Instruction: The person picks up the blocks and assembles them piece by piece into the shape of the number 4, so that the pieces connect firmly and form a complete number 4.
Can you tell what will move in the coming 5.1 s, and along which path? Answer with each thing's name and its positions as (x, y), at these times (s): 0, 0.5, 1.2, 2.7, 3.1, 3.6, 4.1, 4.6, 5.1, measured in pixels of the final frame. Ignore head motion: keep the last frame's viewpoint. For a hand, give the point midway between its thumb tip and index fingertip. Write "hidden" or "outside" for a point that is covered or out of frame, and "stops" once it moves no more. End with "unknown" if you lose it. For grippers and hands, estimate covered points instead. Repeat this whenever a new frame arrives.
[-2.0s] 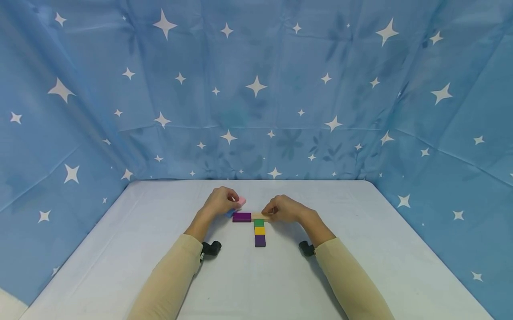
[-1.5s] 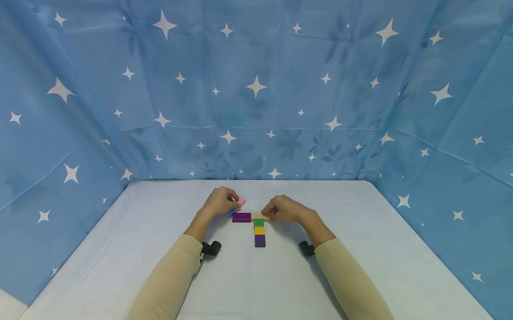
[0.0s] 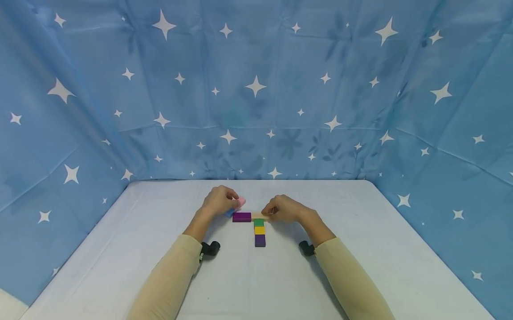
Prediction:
small light green block: hidden (208, 212) (208, 212) (208, 212) (209, 211) (212, 208) (218, 202) (223, 199) (231, 193)
left hand: (243, 201) (238, 196) (231, 199) (213, 211) (214, 209) (217, 207) (223, 202) (228, 198) (236, 192)

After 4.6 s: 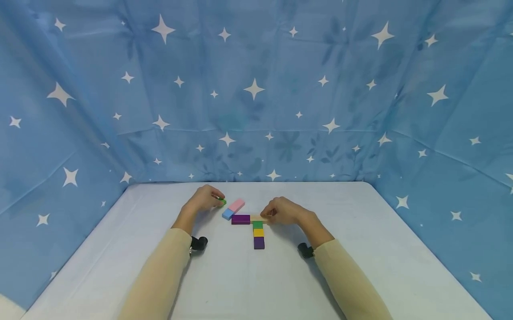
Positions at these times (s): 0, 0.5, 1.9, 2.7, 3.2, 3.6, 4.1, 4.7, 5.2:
small light green block: (222, 202) (230, 196) (238, 196) (241, 196) (244, 197) stops
left hand: (227, 201) (235, 194) (243, 193) (246, 194) (248, 195) stops

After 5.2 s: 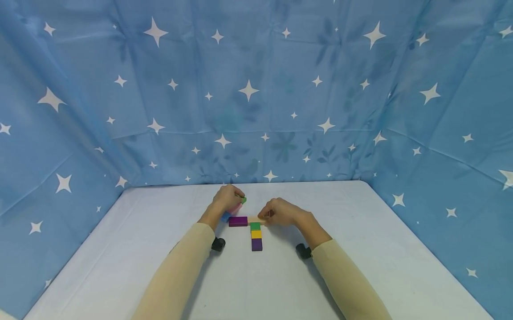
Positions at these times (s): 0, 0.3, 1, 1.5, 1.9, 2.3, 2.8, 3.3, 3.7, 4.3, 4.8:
left hand: (248, 199) (248, 199) (248, 200) (248, 199) (246, 196) (248, 194) (252, 213) (249, 222) stops

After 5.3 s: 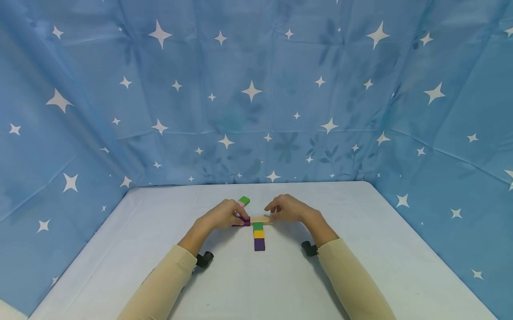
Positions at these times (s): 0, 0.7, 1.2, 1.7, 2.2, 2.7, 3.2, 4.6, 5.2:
magenta rectangular block: hidden (311, 221) (311, 221) (311, 221) (311, 221) (308, 221) (304, 224) (290, 213) (282, 209)
right hand: (271, 216) (280, 208) (288, 207) (298, 207) (306, 211) (307, 217) (301, 220) (290, 214) (284, 207)

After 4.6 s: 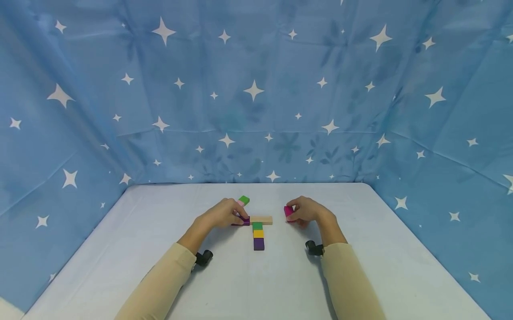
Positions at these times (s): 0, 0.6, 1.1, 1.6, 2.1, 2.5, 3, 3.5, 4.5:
magenta rectangular block: (289, 213) (281, 209) (277, 206) (272, 203) (270, 204) (266, 206) (262, 207) (260, 207) (256, 209)
right hand: (290, 214) (284, 207) (279, 204) (275, 201) (272, 202) (270, 204) (266, 206) (264, 207) (260, 210)

